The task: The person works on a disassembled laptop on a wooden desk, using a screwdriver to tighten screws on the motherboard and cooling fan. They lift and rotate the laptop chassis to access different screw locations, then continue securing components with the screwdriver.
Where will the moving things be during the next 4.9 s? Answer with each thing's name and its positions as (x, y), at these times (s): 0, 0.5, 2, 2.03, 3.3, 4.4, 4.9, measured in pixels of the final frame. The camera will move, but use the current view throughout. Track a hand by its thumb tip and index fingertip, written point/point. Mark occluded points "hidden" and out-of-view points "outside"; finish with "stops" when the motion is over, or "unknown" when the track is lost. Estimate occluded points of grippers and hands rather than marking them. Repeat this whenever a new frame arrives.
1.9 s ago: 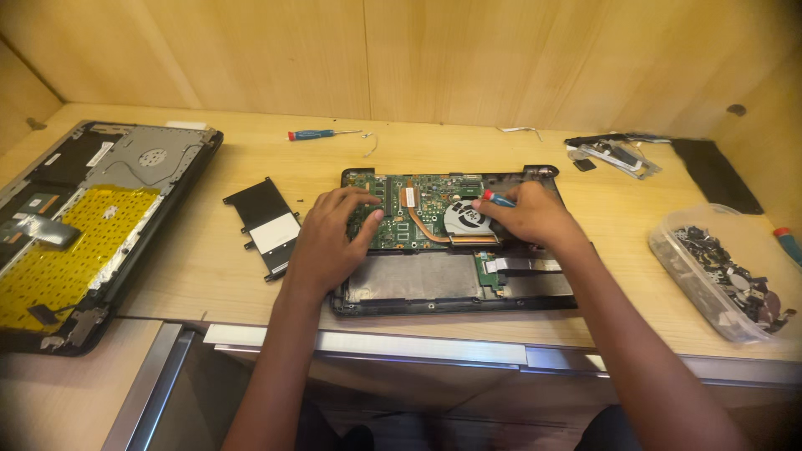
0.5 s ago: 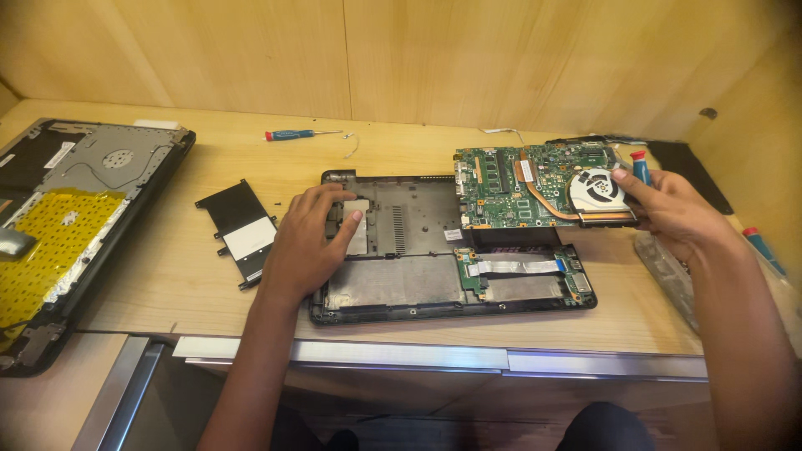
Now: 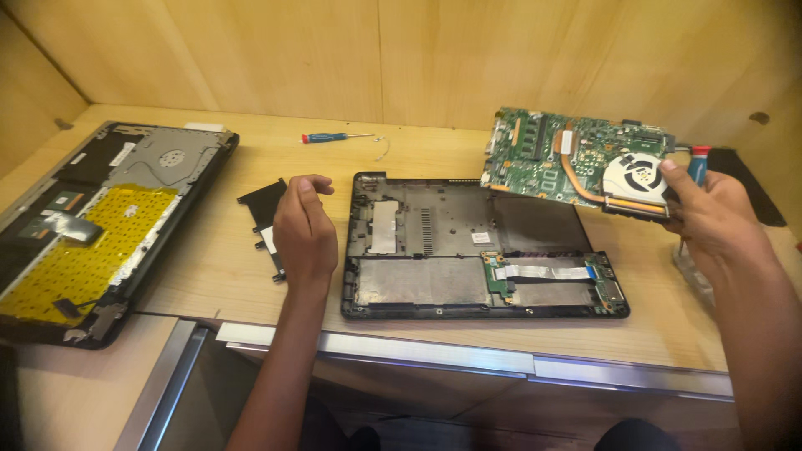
green motherboard with cooling fan: (576, 163) (439, 204) (428, 211) stops
blue screwdriver with red cap: (697, 168) (531, 179) (515, 205) (515, 206) (517, 224) (488, 173) (489, 178)
left hand: (302, 186)/(328, 188) (296, 184)/(328, 190) (369, 212)/(357, 210) (370, 213)/(357, 210) (333, 189)/(336, 194) (368, 210)/(356, 199) (424, 194)/(398, 170)
right hand: (665, 162)/(664, 181) (505, 176)/(513, 199) (496, 212)/(500, 199) (495, 213)/(497, 197) (495, 232)/(493, 220) (475, 184)/(481, 172) (472, 190)/(480, 177)

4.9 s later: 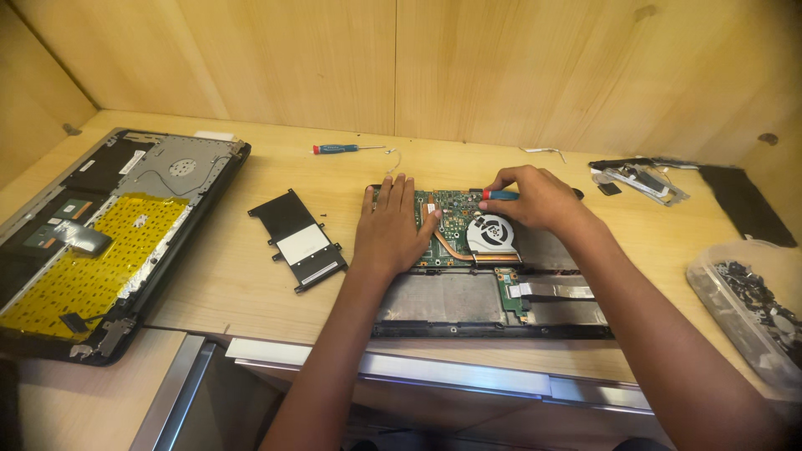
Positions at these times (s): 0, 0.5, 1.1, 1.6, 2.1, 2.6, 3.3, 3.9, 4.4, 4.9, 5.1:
green motherboard with cooling fan: (441, 227) (440, 231) (457, 129) (477, 187) (475, 168) (483, 175) (490, 155) (492, 149) (488, 150) (473, 189) (473, 190)
black laptop bottom chassis: (489, 261) (496, 266) (490, 144) (527, 167) (525, 153) (538, 173) (543, 167) (529, 169) (523, 171) (520, 215) (521, 216)
blue screwdriver with red cap: (501, 195) (498, 180) (575, 48) (611, 168) (609, 157) (663, 146) (612, 182) (598, 154) (596, 130) (548, 161) (550, 162)
left hand: (437, 211)/(409, 185) (396, 195)/(364, 184) (398, 95)/(373, 39) (420, 163)/(418, 135) (431, 155)/(426, 128) (412, 121)/(387, 71) (427, 97)/(405, 59) (412, 102)/(403, 67) (423, 116)/(401, 76) (410, 167)/(398, 145) (415, 169)/(402, 147)
right hand: (485, 207)/(492, 193) (478, 213)/(493, 200) (525, 105)/(533, 67) (559, 182)/(561, 130) (560, 142)/(573, 120) (590, 131)/(606, 90) (576, 158)/(595, 153) (564, 134)/(574, 135) (558, 127)/(564, 131) (529, 170)/(542, 175) (526, 171)/(544, 161)

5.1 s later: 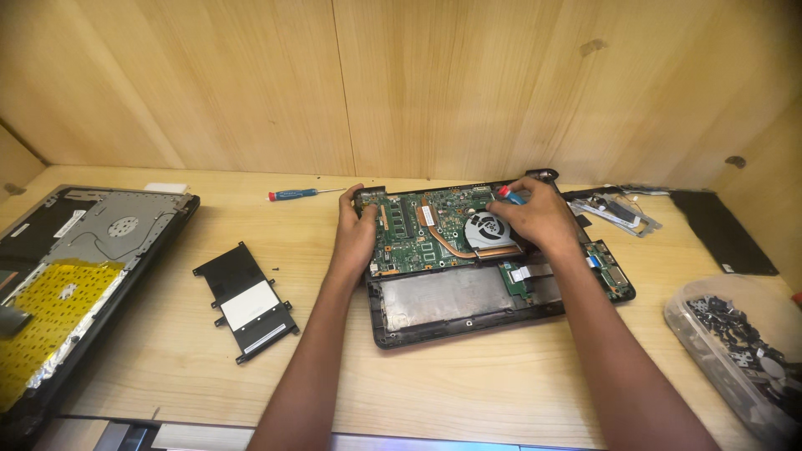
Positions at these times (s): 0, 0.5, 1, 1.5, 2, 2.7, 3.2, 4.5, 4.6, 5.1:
blue screwdriver with red cap: (514, 197) (515, 199) (523, 210) (528, 202) (519, 203) (508, 209) (500, 210) (505, 203) (502, 209) (506, 212)
left hand: (375, 210)/(362, 187) (381, 211)/(359, 191) (377, 201)/(359, 190) (366, 196)/(362, 194) (366, 198)/(361, 192) (373, 200)/(356, 192) (361, 201)/(359, 190) (376, 203)/(358, 191) (379, 209)/(359, 191) (378, 210)/(359, 192)
right hand: (488, 208)/(508, 195) (499, 203)/(510, 199) (492, 231)/(508, 224) (502, 204)/(513, 222) (498, 200)/(508, 211) (492, 209)/(508, 212) (486, 213)/(498, 209) (487, 202)/(496, 205) (485, 211)/(492, 209) (483, 216)/(491, 214)

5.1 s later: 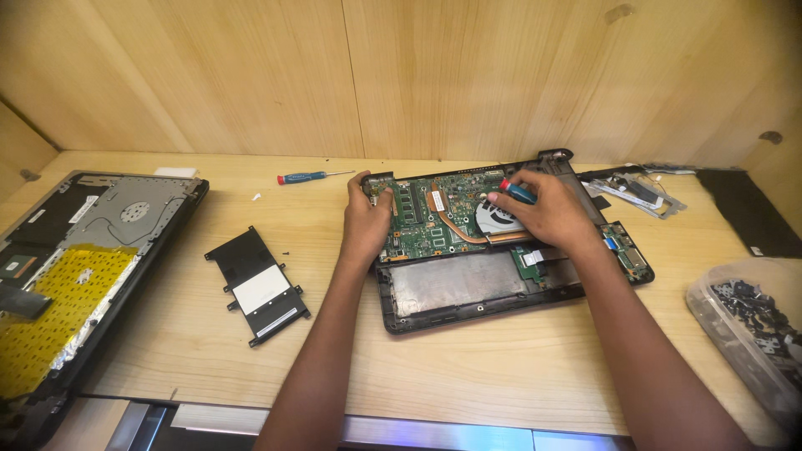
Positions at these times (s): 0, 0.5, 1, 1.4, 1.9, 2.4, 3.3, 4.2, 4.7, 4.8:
green motherboard with cooling fan: (447, 215) (451, 216) (447, 215) (448, 214) (447, 213) (444, 214) (445, 214) (441, 177) (451, 181) (452, 182)
black laptop bottom chassis: (501, 242) (503, 242) (502, 241) (503, 240) (502, 239) (500, 239) (500, 240) (492, 193) (502, 199) (503, 198)
blue screwdriver with red cap: (519, 192) (524, 190) (519, 188) (522, 189) (523, 184) (519, 185) (521, 189) (553, 163) (568, 172) (567, 172)
left hand: (387, 191)/(367, 173) (388, 189)/(369, 173) (388, 192)/(367, 174) (382, 185)/(366, 173) (368, 190)/(366, 176) (377, 187)/(367, 173) (400, 187)/(370, 171) (389, 156)/(350, 118) (392, 163)/(358, 121) (391, 163)/(353, 117)
right hand: (495, 196)/(503, 194) (497, 194)/(508, 194) (491, 196)/(503, 194) (494, 194)/(504, 192) (498, 184)/(506, 185) (498, 190)/(504, 188) (498, 190)/(512, 191) (526, 139)/(559, 120) (536, 139)/(570, 128) (534, 142)/(570, 127)

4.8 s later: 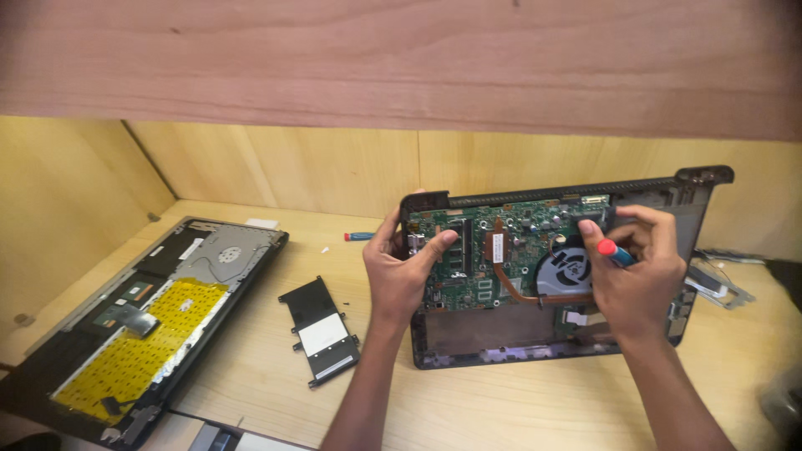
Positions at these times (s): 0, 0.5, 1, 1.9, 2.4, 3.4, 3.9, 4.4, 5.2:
green motherboard with cooling fan: (506, 254) (507, 256) (506, 258) (505, 254) (509, 255) (512, 295) (502, 309) (502, 343) (500, 337)
black laptop bottom chassis: (554, 273) (557, 275) (547, 277) (534, 272) (530, 261) (542, 250) (511, 243) (518, 231) (524, 225)
blue screwdriver with red cap: (618, 254) (620, 253) (616, 255) (607, 260) (617, 254) (644, 251) (590, 252) (568, 265) (586, 326)
left hand: (454, 235)/(424, 194) (438, 226)/(432, 207) (437, 226)/(423, 205) (418, 235)/(409, 213) (442, 249)/(412, 218) (397, 245)/(415, 214) (398, 228)/(414, 256) (399, 228)/(416, 255) (410, 222)/(424, 234)
right hand: (585, 224)/(620, 214) (587, 222)/(622, 216) (586, 221)/(615, 215) (565, 235)/(627, 206) (565, 232)/(632, 201) (575, 223)/(602, 226) (553, 232)/(553, 246) (539, 265)/(552, 274) (549, 325)/(558, 310)

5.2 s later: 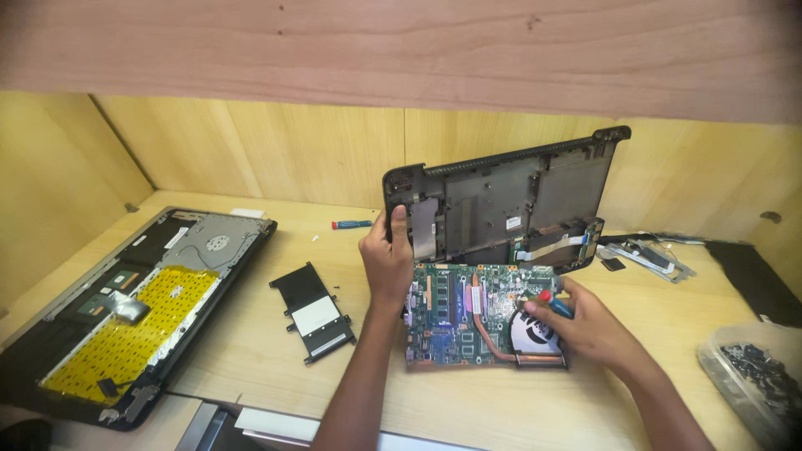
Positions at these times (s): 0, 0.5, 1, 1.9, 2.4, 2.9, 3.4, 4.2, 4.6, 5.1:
green motherboard with cooling fan: (482, 316) (630, 295) (549, 290) (527, 272) (518, 282) (509, 284) stops
black laptop bottom chassis: (504, 213) (543, 294) (552, 312) (560, 316) (563, 323) (557, 327) stops
blue screwdriver with red cap: (558, 304) (759, 325) (654, 285) (631, 261) (603, 271) (588, 272) (585, 272) (581, 276) (578, 275) (594, 269)
left hand: (400, 211)/(412, 223) (431, 229)/(427, 259) (437, 229)/(444, 243) (432, 234)/(464, 245) (458, 248)/(464, 255) (441, 239)/(455, 249) (437, 245)/(437, 244) (433, 246)/(438, 245) (425, 242)/(443, 244) (439, 232)/(451, 241)
right hand: (526, 304)/(533, 291) (704, 296)/(697, 299) (613, 276)/(614, 285) (596, 255)/(607, 256) (582, 259)/(586, 286) (567, 264)/(578, 283) (555, 263)/(573, 284) (541, 274)/(568, 257) (546, 268)/(569, 264) (572, 267)/(570, 260)

